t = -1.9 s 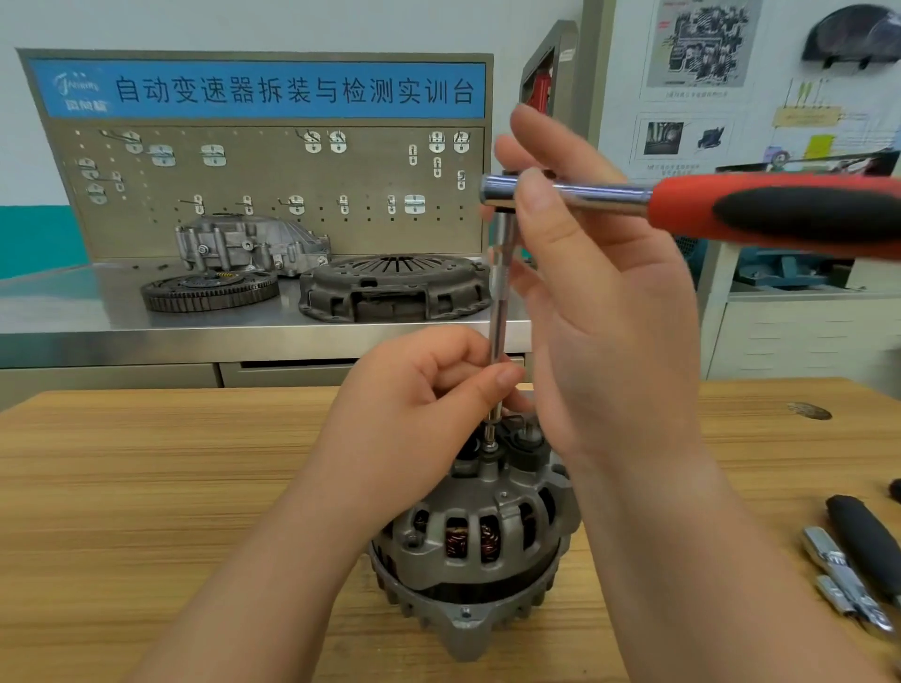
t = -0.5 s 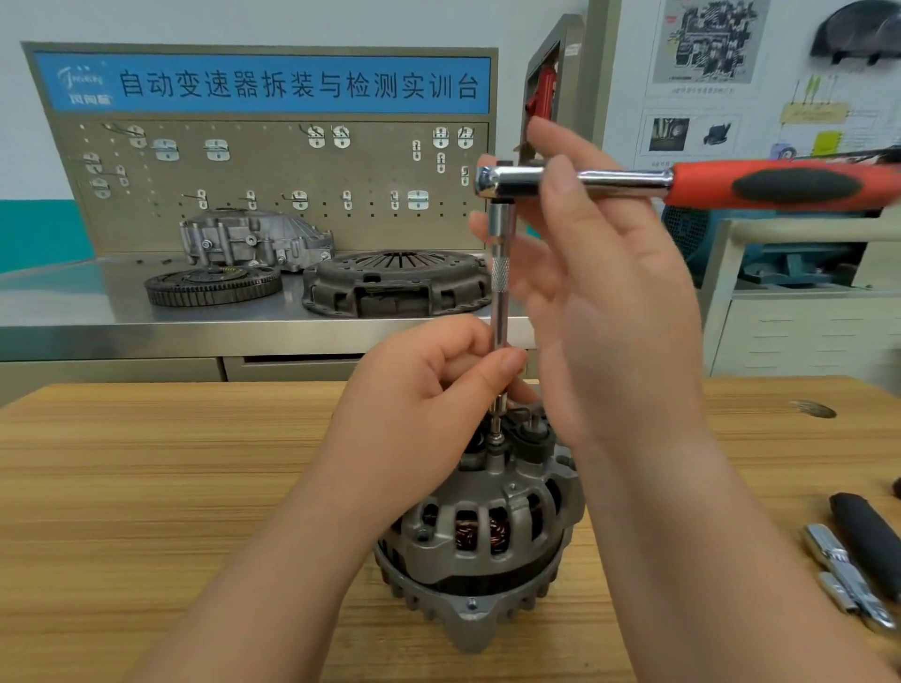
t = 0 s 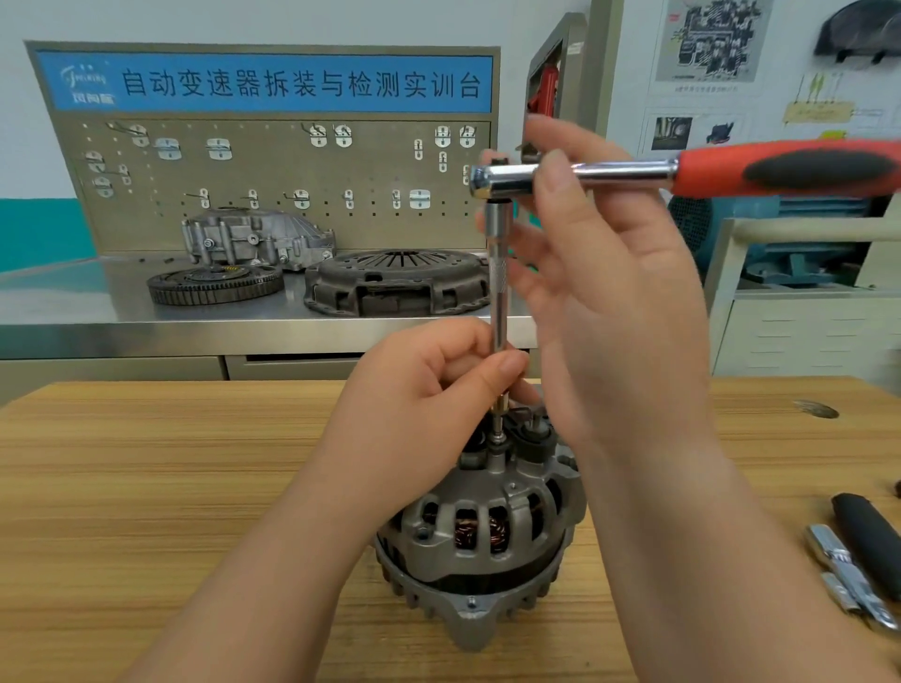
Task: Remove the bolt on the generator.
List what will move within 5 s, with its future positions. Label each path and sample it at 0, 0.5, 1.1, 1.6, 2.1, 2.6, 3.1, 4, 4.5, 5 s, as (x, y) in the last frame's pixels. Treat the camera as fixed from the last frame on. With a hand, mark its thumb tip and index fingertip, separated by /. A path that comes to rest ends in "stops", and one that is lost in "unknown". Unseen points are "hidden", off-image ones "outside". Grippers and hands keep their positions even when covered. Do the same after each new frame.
red-handled ratchet wrench with socket extension: (650, 173) (651, 183) (641, 184) (656, 184) (647, 177) (650, 175) (624, 180) (646, 180) (644, 179) (659, 184)
left hand: (532, 345)/(540, 401) (530, 348)/(540, 385) (533, 346)/(541, 390) (533, 346)/(537, 391) (551, 336)/(547, 376) (525, 345)/(536, 372) (523, 347)/(546, 367) (527, 358)/(533, 384) (532, 352)/(533, 400) (527, 358)/(527, 404)
right hand: (539, 171)/(522, 137) (534, 166)/(522, 120) (536, 165)/(513, 115) (551, 164)/(524, 122) (545, 167)/(530, 128) (539, 173)/(514, 137) (563, 160)/(520, 144) (535, 170)/(522, 131) (527, 175)/(529, 122) (541, 172)/(546, 118)

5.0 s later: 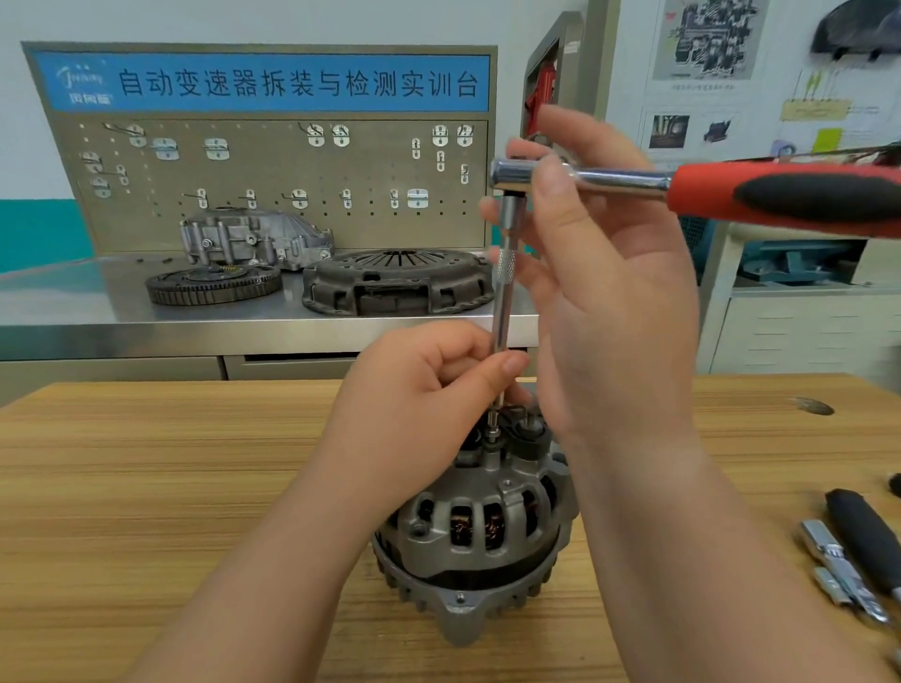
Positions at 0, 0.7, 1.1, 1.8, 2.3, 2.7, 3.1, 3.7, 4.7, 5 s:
red-handled ratchet wrench with socket extension: (648, 184) (598, 177) (635, 172) (592, 166) (629, 179) (605, 181) (602, 174) (600, 172) (617, 173) (631, 178)
left hand: (521, 356)/(520, 402) (545, 333)/(542, 378) (526, 342)/(518, 398) (523, 344)/(512, 387) (529, 339)/(531, 375) (522, 357)/(514, 394) (527, 334)/(534, 376) (526, 337)/(543, 373) (522, 340)/(542, 364) (533, 353)/(541, 383)
right hand: (532, 173)/(536, 120) (548, 167)/(508, 162) (533, 166)/(516, 141) (538, 172)/(502, 167) (552, 157)/(494, 167) (548, 161)/(490, 175) (540, 153)/(494, 148) (556, 148)/(505, 125) (549, 152)/(514, 129) (522, 163)/(518, 112)

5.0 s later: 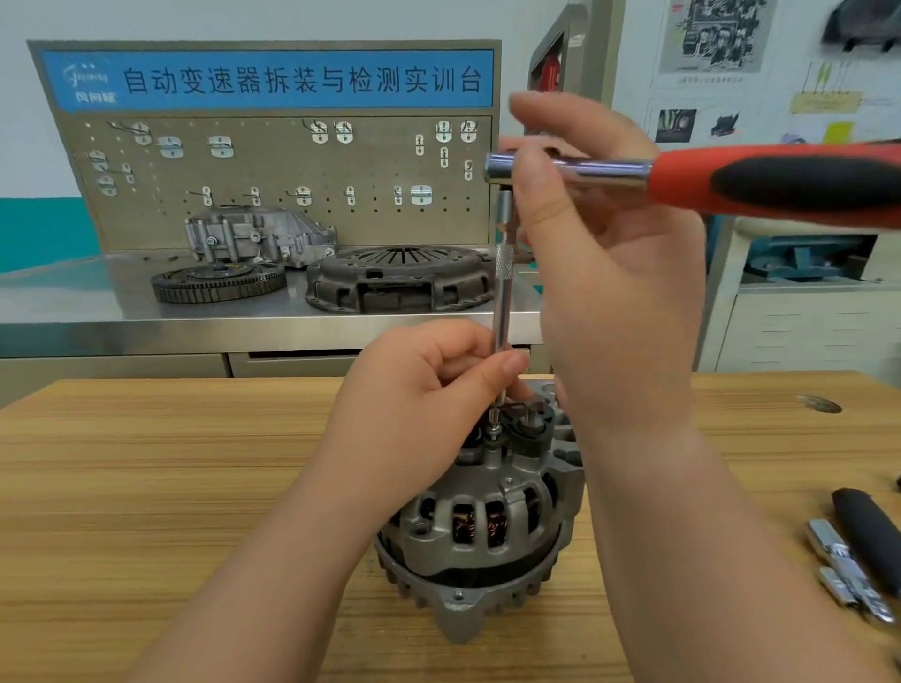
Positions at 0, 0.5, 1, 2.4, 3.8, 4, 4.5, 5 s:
red-handled ratchet wrench with socket extension: (631, 173) (624, 158) (616, 180) (638, 156) (593, 168) (632, 176) (617, 182) (613, 179)
left hand: (532, 350)/(541, 381) (520, 358)/(537, 379) (516, 369)/(550, 355) (515, 359)/(535, 366) (519, 337)/(519, 370) (518, 344)/(525, 361) (525, 344)/(530, 357) (517, 332)/(529, 359)
right hand: (520, 158)/(515, 107) (549, 150)/(525, 129) (563, 154)/(527, 156) (543, 151)/(528, 121) (550, 156)/(512, 152) (527, 161)/(511, 127) (520, 163)/(511, 109) (499, 169)/(489, 129)

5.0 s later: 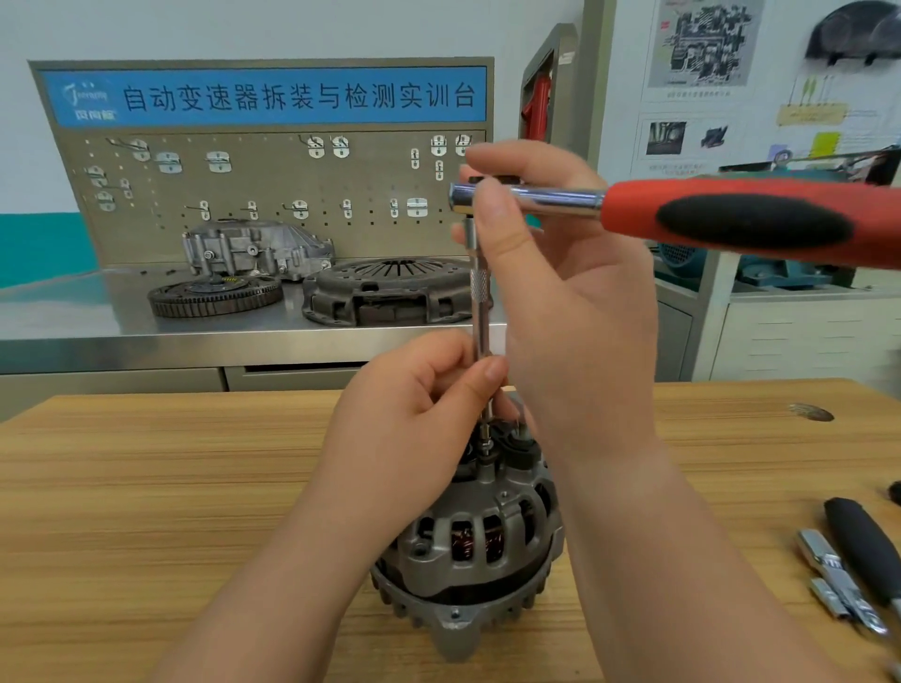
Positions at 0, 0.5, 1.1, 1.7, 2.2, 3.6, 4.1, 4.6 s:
red-handled ratchet wrench with socket extension: (591, 204) (595, 203) (582, 210) (604, 205) (585, 205) (613, 193) stops
left hand: (504, 350)/(517, 376) (499, 356)/(515, 384) (507, 347)/(518, 384) (501, 348)/(516, 390) (505, 354)/(513, 392) (511, 344)/(521, 375) (499, 345)/(509, 394) (504, 348)/(505, 393)
right hand: (481, 197)/(470, 160) (490, 194)/(484, 163) (480, 202)/(496, 144) (497, 192)/(499, 142) (485, 197)/(486, 126) (486, 186)/(469, 145) (502, 183)/(480, 138) (498, 181)/(476, 137)

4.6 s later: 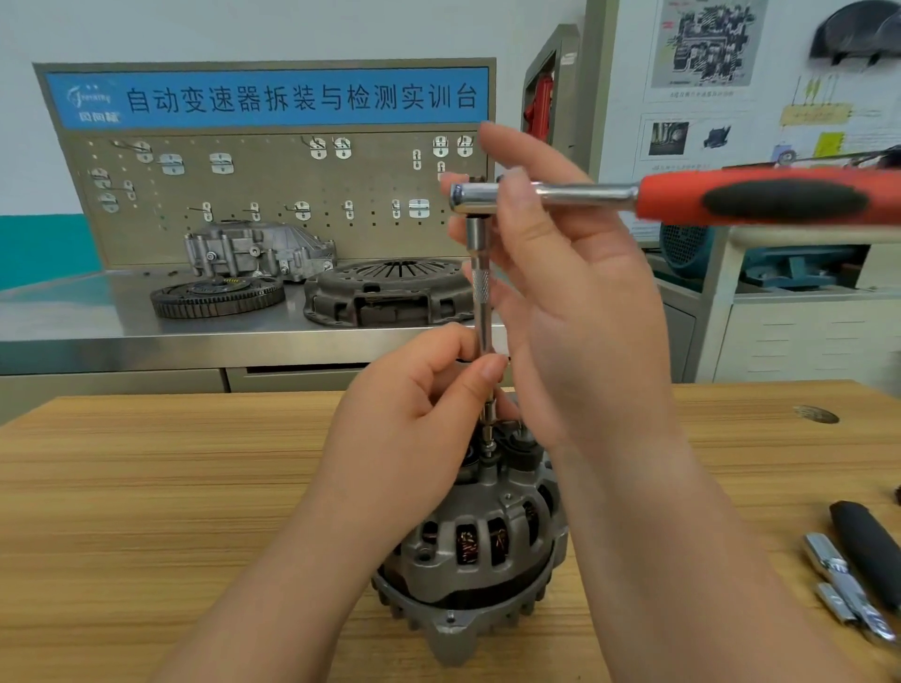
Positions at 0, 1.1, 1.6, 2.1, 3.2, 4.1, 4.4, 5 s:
red-handled ratchet wrench with socket extension: (619, 196) (595, 202) (622, 201) (621, 201) (614, 203) (596, 189) (623, 198) (597, 194)
left hand: (505, 350)/(506, 395) (510, 365)/(528, 377) (510, 367)/(519, 392) (507, 368)/(520, 397) (505, 371)/(524, 378) (503, 364)/(526, 378) (510, 358)/(521, 385) (509, 364)/(525, 375)
right hand: (499, 181)/(476, 137) (490, 192)/(492, 141) (500, 186)/(498, 145) (495, 195)/(491, 148) (490, 192)/(476, 152) (517, 189)/(490, 150) (516, 186)/(511, 124) (524, 189)/(491, 156)

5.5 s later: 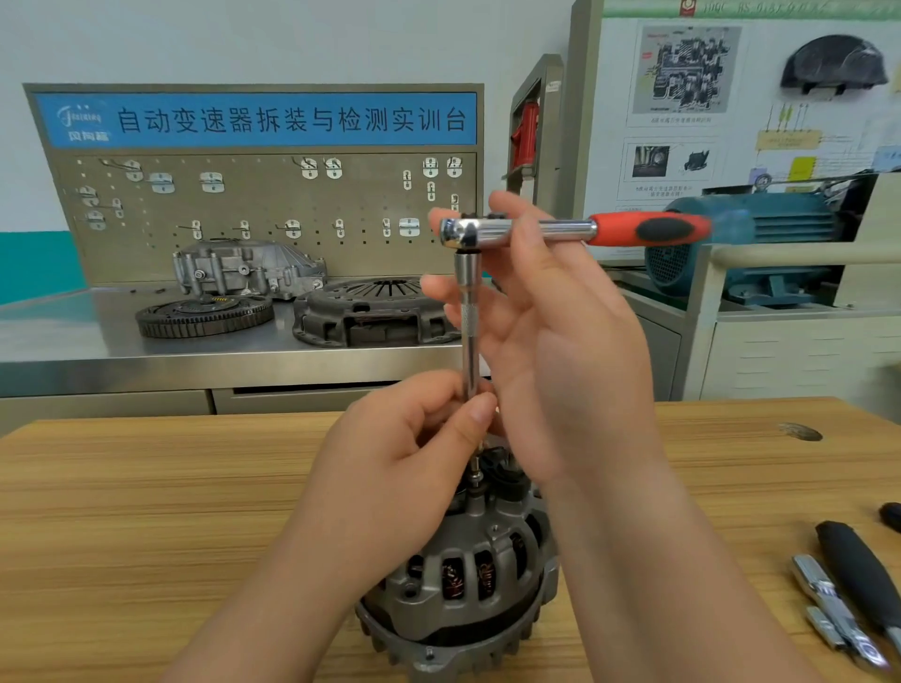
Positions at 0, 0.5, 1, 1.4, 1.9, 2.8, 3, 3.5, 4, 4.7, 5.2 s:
red-handled ratchet wrench with socket extension: (577, 230) (588, 229) (587, 230) (585, 234) (595, 234) (589, 232) (574, 228) (585, 231) (593, 233) (574, 232) (582, 235)
left hand: (493, 389)/(514, 402) (491, 392)/(515, 403) (499, 377)/(511, 419) (501, 388)/(508, 401) (488, 389)/(502, 417) (487, 395)/(495, 424) (499, 392)/(504, 413) (502, 389)/(505, 415) (505, 380)/(493, 419) (493, 400)/(513, 398) (497, 398)/(518, 394)
right hand: (509, 226)/(478, 194) (504, 228)/(481, 196) (508, 223)/(477, 191) (477, 232)/(462, 181) (489, 231)/(472, 197) (480, 232)/(470, 202) (493, 226)/(465, 203) (477, 235)/(471, 188) (486, 232)/(466, 191) (515, 221)/(474, 194) (531, 218)/(494, 192)

